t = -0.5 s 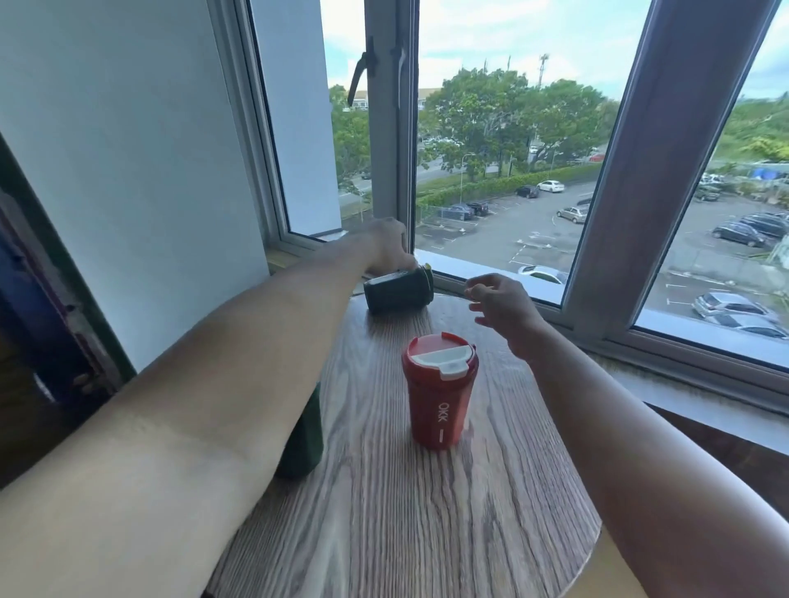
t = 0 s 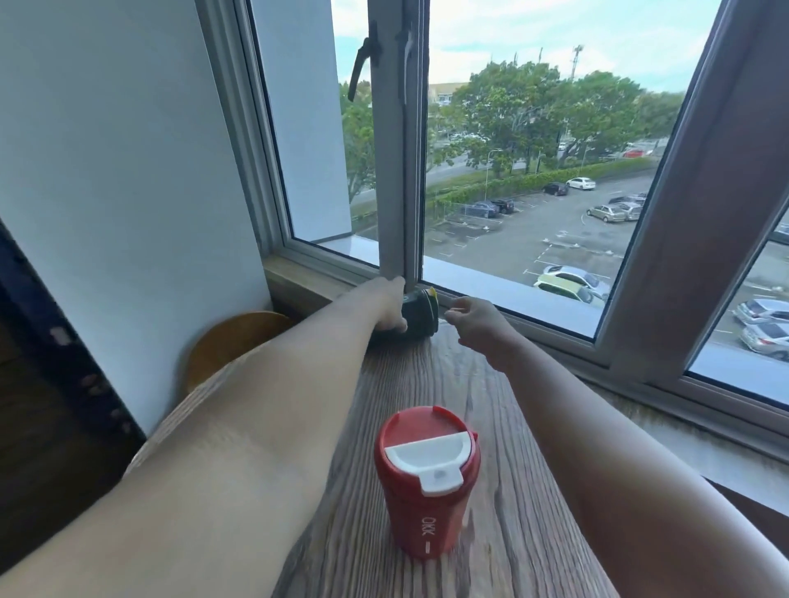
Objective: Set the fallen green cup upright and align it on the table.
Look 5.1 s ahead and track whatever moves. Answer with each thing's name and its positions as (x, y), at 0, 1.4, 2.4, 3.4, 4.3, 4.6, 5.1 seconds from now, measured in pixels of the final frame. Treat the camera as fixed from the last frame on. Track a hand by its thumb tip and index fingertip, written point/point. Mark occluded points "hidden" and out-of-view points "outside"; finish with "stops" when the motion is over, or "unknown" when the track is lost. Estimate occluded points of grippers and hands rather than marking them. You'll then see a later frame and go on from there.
green cup with yellow lid flap: (409, 317) (387, 351) (391, 372) (377, 393) (360, 415) stops
red cup with white lid flap: (427, 483) (427, 483) (427, 483) (424, 459) (420, 462) (419, 465) (418, 469)
green cup with yellow lid flap: (217, 526) (217, 526) (217, 526) (217, 526) (207, 526) (226, 508) (292, 475)
left hand: (404, 330)/(395, 293) (366, 370)/(394, 336) (389, 346)/(384, 345) (371, 357)/(373, 359) (246, 526)/(269, 420) (244, 530)/(259, 424) (230, 462)/(329, 452)
right hand: (447, 315)/(449, 308) (406, 307)/(403, 313) (431, 367)/(449, 387) (410, 394)/(422, 393) (397, 384)/(410, 377) (395, 396)/(405, 388) (398, 393)/(407, 393)

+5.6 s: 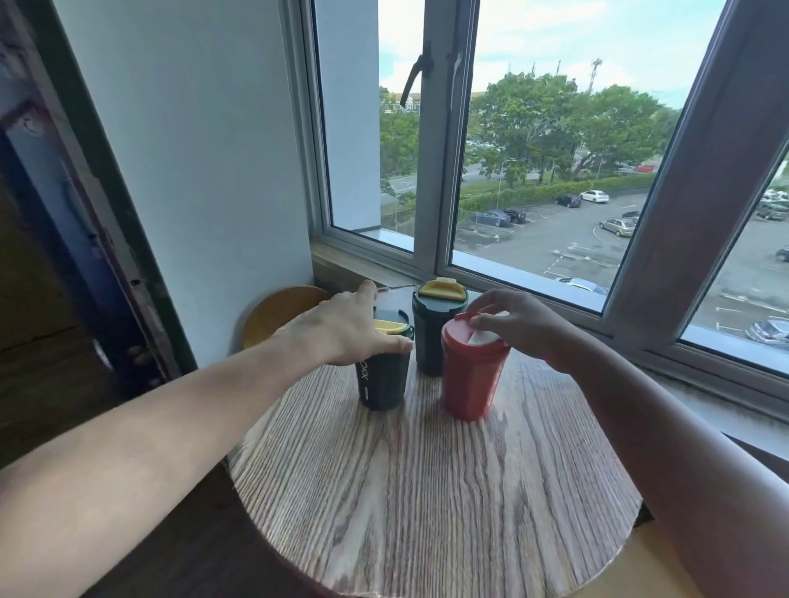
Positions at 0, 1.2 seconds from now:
green cup with yellow lid flap: (382, 363) (407, 355)
left hand: (413, 345)/(378, 295) (415, 351)/(426, 283)

